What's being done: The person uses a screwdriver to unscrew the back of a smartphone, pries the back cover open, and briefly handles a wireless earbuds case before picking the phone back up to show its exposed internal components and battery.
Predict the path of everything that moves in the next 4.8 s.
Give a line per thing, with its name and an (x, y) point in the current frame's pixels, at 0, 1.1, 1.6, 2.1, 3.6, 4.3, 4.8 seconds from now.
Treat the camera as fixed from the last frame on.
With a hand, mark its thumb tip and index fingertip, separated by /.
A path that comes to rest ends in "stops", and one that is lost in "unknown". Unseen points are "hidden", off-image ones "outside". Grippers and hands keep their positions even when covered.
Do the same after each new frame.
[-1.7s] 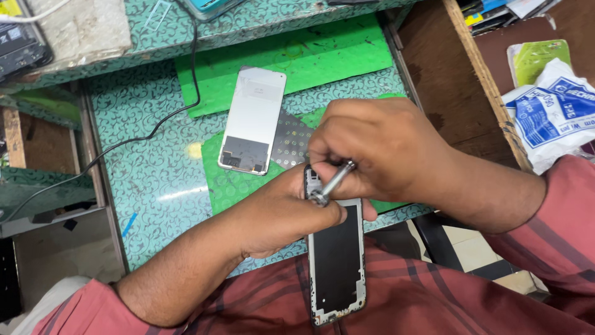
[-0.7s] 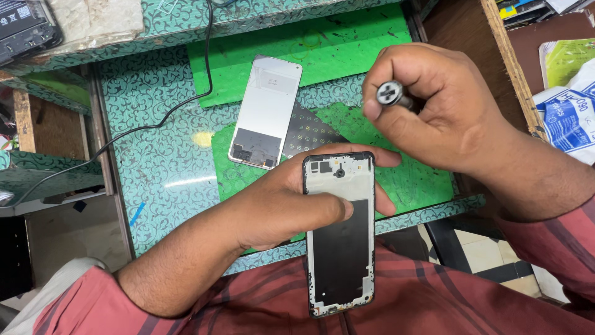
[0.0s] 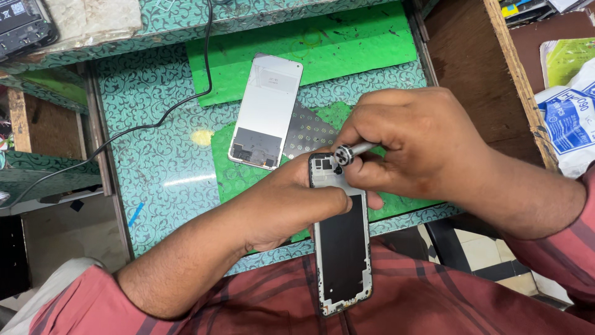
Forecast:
silver precision screwdriver: (360, 149) (355, 165) (354, 165) (364, 158) (367, 152) (357, 159) (352, 160)
left hand: (344, 203)/(379, 173) (348, 206)/(379, 184) (349, 204)/(378, 186) (347, 201)/(380, 171) (343, 204)/(377, 178) (346, 204)/(361, 179) (346, 201)/(360, 179)

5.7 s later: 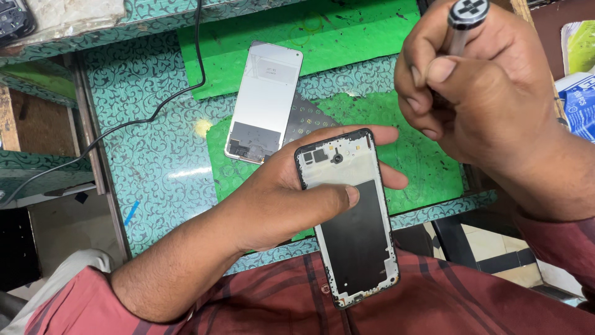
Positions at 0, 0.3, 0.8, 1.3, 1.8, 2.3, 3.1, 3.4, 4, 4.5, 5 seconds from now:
opened smartphone frame with black panel: (348, 218) (343, 206) (336, 239) (331, 227) (329, 223) (327, 221) (331, 214) (332, 219) (346, 188) (346, 186) (338, 168)
silver precision screwdriver: (456, 45) (489, 45) (401, 150) (420, 151) (396, 150) (387, 158) (447, 105) (415, 130) (422, 90) (447, 43) (477, 32)
left hand: (345, 201)/(391, 135) (350, 184)/(390, 126) (352, 214)/(392, 186) (349, 171)/(390, 181) (311, 115)/(386, 159) (326, 120)/(391, 169) (328, 122)/(393, 176) (329, 124)/(395, 175) (299, 93)/(400, 137) (306, 93)/(404, 144) (287, 80)/(388, 103)
right hand: (435, 65)/(423, 74) (452, 38)/(414, 77) (353, 159)/(339, 142) (362, 146)/(366, 135) (366, 144)/(371, 132) (376, 155)/(383, 137) (382, 106)/(380, 87) (366, 145)/(366, 129) (378, 105)/(381, 100) (403, 51)/(399, 62) (507, 4)/(454, 37)

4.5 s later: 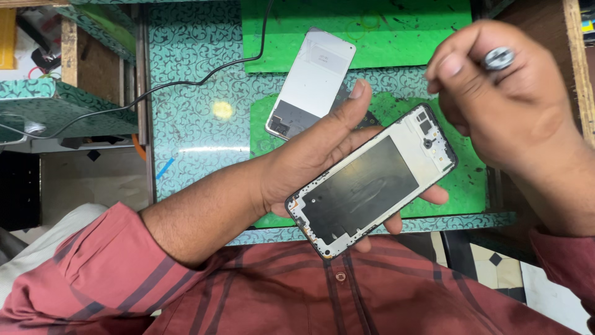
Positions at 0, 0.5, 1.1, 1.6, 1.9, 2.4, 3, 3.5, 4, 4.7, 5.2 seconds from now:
opened smartphone frame with black panel: (371, 181) (367, 163) (368, 156) (370, 162) (371, 166) (370, 186) (369, 182) (360, 185) (355, 190) stops
silver precision screwdriver: (496, 61) (530, 55) (493, 115) (499, 138) (494, 140) (506, 153) (515, 175) (513, 160) (512, 156) (502, 154) (492, 149)
left hand: (353, 83)/(433, 152) (339, 67)/(426, 110) (353, 79)/(410, 73) (358, 100)/(407, 61) (364, 106)/(410, 67) (373, 126)/(416, 95) (373, 131)/(422, 89) (365, 137)/(416, 95) (364, 142)/(407, 113) (353, 134)/(399, 108) (354, 132)/(397, 113)
right hand: (452, 62)/(444, 73) (566, 32)/(504, 57) (434, 102)/(457, 81) (429, 108)/(483, 101) (420, 110)/(479, 102) (429, 126)/(490, 114) (420, 134)/(472, 126) (413, 135)/(465, 123) (408, 134)/(450, 123) (401, 129)/(448, 120) (397, 131)/(434, 126)

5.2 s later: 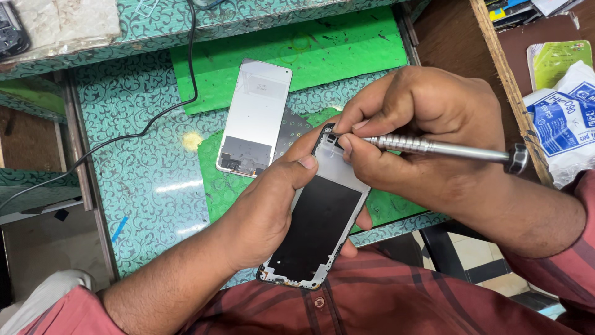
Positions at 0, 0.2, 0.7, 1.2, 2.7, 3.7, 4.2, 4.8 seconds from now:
silver precision screwdriver: (435, 148) (433, 146) (431, 153) (433, 153) (433, 151) (424, 156) (431, 142) (429, 152)
left hand: (308, 153)/(349, 123) (307, 151)/(352, 122) (305, 149)/(353, 121) (305, 152)/(349, 124) (303, 153)/(346, 122) (302, 152)/(345, 130) (300, 150)/(347, 126) (251, 117)/(349, 123)
right hand: (348, 144)/(379, 135) (340, 148)/(373, 137) (341, 149)/(376, 138) (341, 148)/(376, 136) (344, 142)/(377, 134) (334, 154)/(367, 145) (335, 143)/(367, 137) (344, 143)/(372, 126)

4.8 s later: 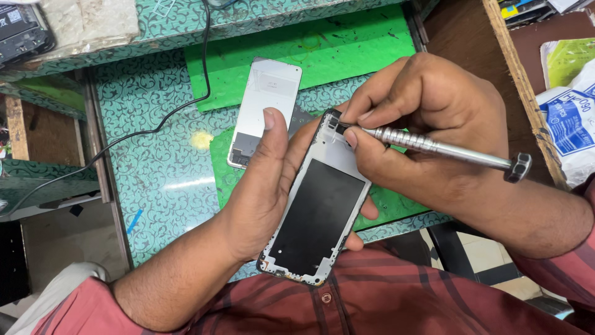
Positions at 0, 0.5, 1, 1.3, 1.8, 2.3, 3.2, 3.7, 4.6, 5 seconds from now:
silver precision screwdriver: (437, 149) (427, 145) (421, 146) (427, 135) (439, 148) (412, 168) (433, 147) (430, 142) (431, 135) (419, 154)
left hand: (261, 113)/(357, 121) (272, 110)/(363, 125) (274, 112)/(368, 126) (274, 117)/(363, 129) (267, 109)/(365, 122) (275, 109)/(358, 124) (270, 113)/(365, 127) (277, 116)/(364, 130) (277, 111)/(371, 133) (276, 111)/(368, 135)
right hand: (352, 140)/(380, 122) (345, 135)/(373, 128) (336, 141)/(369, 137) (341, 140)/(367, 130) (344, 145)/(373, 139) (337, 166)/(365, 156) (348, 140)/(380, 132) (344, 140)/(373, 132) (347, 138)/(373, 130) (343, 151)/(368, 142)

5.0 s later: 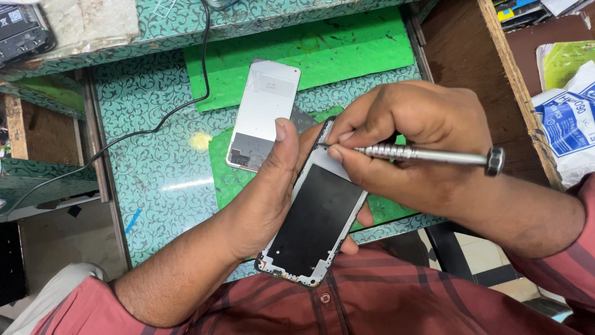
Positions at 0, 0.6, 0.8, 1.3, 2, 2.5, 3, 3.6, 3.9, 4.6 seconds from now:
opened smartphone frame with black panel: (316, 202) (315, 200) (315, 200) (315, 199) (317, 198) (320, 202) (325, 203) (322, 206) (322, 205) (323, 218)
silver precision screwdriver: (416, 154) (411, 145) (405, 160) (404, 156) (402, 175) (413, 142) (497, 99) (434, 107) (440, 106) (409, 149)
left hand: (276, 112)/(367, 136) (273, 119)/(363, 129) (269, 113)/(357, 133) (261, 107)/(357, 126) (263, 114)/(358, 111) (272, 113)/(371, 125) (255, 104)/(378, 115) (256, 106)/(374, 124) (256, 106)/(374, 122) (281, 116)/(381, 152)
right hand: (341, 152)/(366, 143) (339, 143)/(365, 134) (333, 149)/(360, 141) (333, 148)/(364, 136) (332, 164)/(359, 157) (336, 147)/(366, 141) (427, 77)/(453, 64) (370, 91)/(359, 85) (374, 90)/(371, 90) (344, 172)/(338, 144)

